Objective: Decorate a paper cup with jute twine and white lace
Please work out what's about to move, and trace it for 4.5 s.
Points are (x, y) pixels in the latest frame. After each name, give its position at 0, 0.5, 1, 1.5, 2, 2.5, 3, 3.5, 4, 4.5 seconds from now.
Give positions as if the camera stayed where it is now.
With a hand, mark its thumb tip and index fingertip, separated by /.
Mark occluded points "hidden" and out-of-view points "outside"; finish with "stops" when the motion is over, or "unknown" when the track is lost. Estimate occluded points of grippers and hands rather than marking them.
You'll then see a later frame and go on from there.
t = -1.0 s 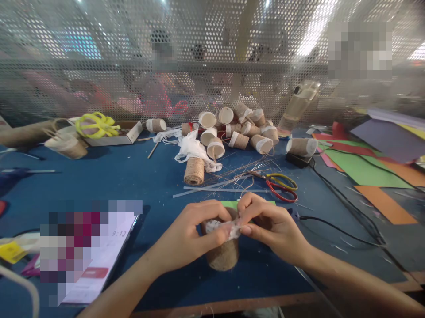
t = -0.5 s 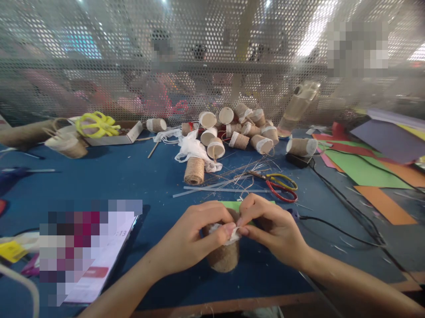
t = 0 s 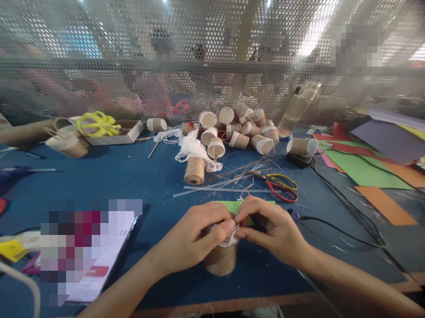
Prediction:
jute-wrapped paper cup with white lace trim: (220, 250) (221, 255) (224, 257) (230, 254) (230, 241) stops
left hand: (233, 220)/(229, 242) (242, 246)/(233, 248) (231, 244)/(222, 247) (233, 244)/(223, 244) (234, 228)/(224, 235) (238, 233)/(224, 237) (232, 238)/(223, 245) (229, 241)/(224, 246) (229, 241)/(227, 247) (235, 236)/(227, 241)
right hand: (234, 235)/(237, 226) (234, 242)/(242, 234) (241, 242)/(240, 234) (241, 227)/(240, 225) (241, 230)/(237, 228) (244, 228)/(240, 228) (241, 224)/(234, 215) (246, 227)/(243, 225) (243, 231)/(238, 218) (240, 231)/(245, 232)

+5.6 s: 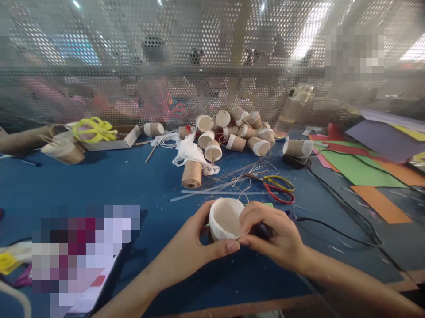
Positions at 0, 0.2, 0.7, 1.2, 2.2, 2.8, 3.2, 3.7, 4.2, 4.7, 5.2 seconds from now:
jute-wrapped paper cup with white lace trim: (226, 223) (226, 222) (223, 221) (213, 212) (217, 219) (218, 219) (221, 223) (220, 220) (215, 212) (211, 210) (210, 209)
blue hot glue gun: (264, 230) (264, 230) (264, 230) (264, 230) hidden (264, 195) (260, 205) (261, 212) (265, 212) (274, 219) (279, 223)
left hand: (240, 244)/(232, 209) (238, 242)/(232, 212) (239, 234)/(227, 210) (222, 217)/(218, 202) (228, 223)/(221, 212) (228, 228)/(218, 211) (229, 235)/(223, 213) (230, 230)/(221, 207) (224, 221)/(213, 198) (219, 219)/(208, 194) (216, 217)/(208, 192)
right hand: (240, 243)/(244, 238) (240, 240)/(244, 237) (238, 227)/(243, 226) (267, 208)/(255, 203) unknown

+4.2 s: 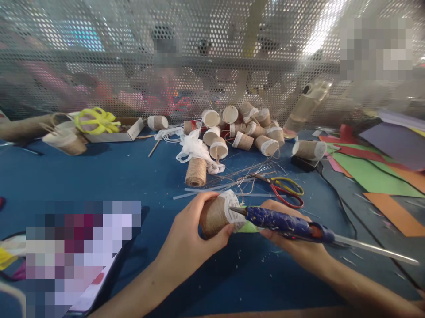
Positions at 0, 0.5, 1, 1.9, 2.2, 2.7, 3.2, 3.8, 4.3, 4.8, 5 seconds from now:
blue hot glue gun: (286, 224) (294, 232) (298, 236) (303, 241) (295, 235) (296, 235) (301, 234) (303, 238) (301, 239) (302, 238) (309, 235)
left hand: (231, 225)/(219, 199) (225, 223)/(215, 195) (222, 221)/(215, 193) (224, 215)/(213, 194) (227, 221)/(218, 198) (227, 222)/(219, 199) (227, 223)/(219, 198) (229, 228)/(221, 198) (229, 227)/(221, 198) (228, 225)/(219, 198) (228, 221)/(217, 197)
right hand: (257, 227)/(260, 228) (273, 230)/(287, 234) (279, 229)/(294, 236) (291, 239)/(287, 235) (279, 234)/(280, 232) (277, 233)/(281, 233) (283, 231)/(288, 234) (286, 237)/(289, 237) (279, 230)/(295, 239) (283, 228)/(297, 237) (285, 229)/(292, 232)

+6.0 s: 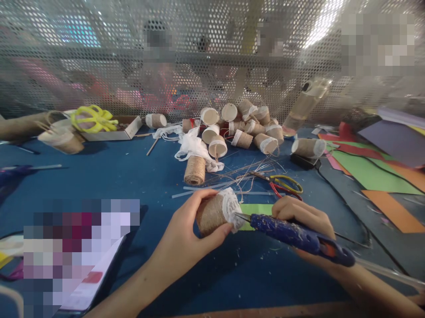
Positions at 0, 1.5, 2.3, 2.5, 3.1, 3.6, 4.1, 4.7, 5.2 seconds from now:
jute-wrapped paper cup with white lace trim: (218, 213) (222, 217) (220, 216) (219, 215) (219, 214) (218, 212) (219, 215) (227, 219) (226, 223)
blue hot glue gun: (297, 236) (299, 242) (295, 245) (295, 242) (293, 241) (292, 239) (297, 241) (303, 235) (296, 231)
left hand: (228, 223)/(220, 197) (233, 226)/(223, 202) (231, 225)/(221, 201) (230, 225)/(221, 201) (230, 223)/(220, 200) (231, 219)/(219, 197) (236, 225)/(223, 198) (230, 215)/(225, 203) (217, 199)/(233, 203)
right hand: (282, 234)/(284, 233) (279, 235)/(282, 236) (276, 231)/(279, 236) (277, 228)/(282, 234) (278, 229)/(282, 234) (277, 229)/(280, 233) (280, 232)/(282, 234) (277, 228)/(283, 232) (272, 222)/(282, 226)

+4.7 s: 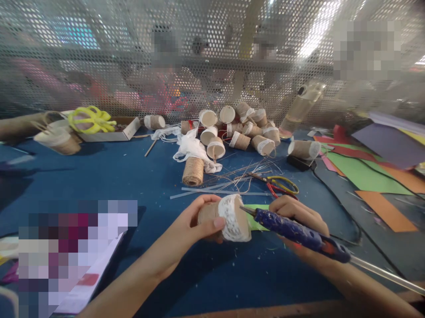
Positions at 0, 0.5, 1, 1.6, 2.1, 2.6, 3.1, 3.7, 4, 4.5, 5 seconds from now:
jute-wrapped paper cup with white lace trim: (224, 219) (224, 222) (224, 224) (228, 228) (230, 233) (232, 236) (232, 236) (230, 232) (228, 230) (227, 227) (226, 224)
left hand: (228, 214)/(223, 203) (215, 199)/(231, 203) (214, 201)/(229, 204) (219, 205)/(231, 209) (225, 211)/(235, 214) (226, 216)/(236, 215) (227, 217)/(236, 215) (224, 212)/(232, 213) (222, 210)/(229, 211) (221, 209)/(224, 207) (220, 207)/(221, 204)
right hand: (273, 228)/(279, 232) (269, 222)/(278, 225) (276, 220)/(281, 224) (276, 217)/(286, 227) (277, 215)/(290, 230) (277, 215)/(291, 231) (275, 214)/(293, 230) (277, 214)/(295, 231) (278, 213)/(296, 230) (278, 211)/(295, 230) (279, 211)/(292, 229)

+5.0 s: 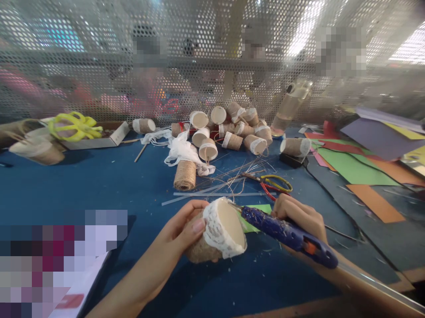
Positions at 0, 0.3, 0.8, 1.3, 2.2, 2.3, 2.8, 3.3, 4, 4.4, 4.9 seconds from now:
jute-wrapped paper cup with white lace trim: (216, 231) (215, 230) (213, 227) (213, 224) (219, 235) (219, 235) (222, 245) (222, 247) (222, 247) (216, 229) (216, 228)
blue hot glue gun: (286, 234) (284, 234) (282, 235) (292, 233) (290, 232) (287, 233) (293, 235) (291, 237) (287, 239) (309, 240) (281, 257)
left hand: (209, 215)/(213, 209) (209, 213)/(210, 207) (215, 219)/(210, 208) (209, 212)/(207, 204) (208, 215)/(217, 212) (209, 214)/(218, 213) (212, 218)/(227, 218) (213, 222)/(226, 227) (214, 219)/(227, 222) (209, 215)/(218, 206) (218, 218)/(220, 205)
right hand: (272, 212)/(285, 231) (273, 213)/(284, 230) (271, 211)/(282, 229) (275, 214)/(288, 228) (265, 222)/(282, 230) (266, 224)/(281, 231) (268, 222)/(282, 231) (271, 229)/(282, 234) (271, 228)/(280, 235) (283, 230)/(286, 234) (264, 232)/(277, 245)

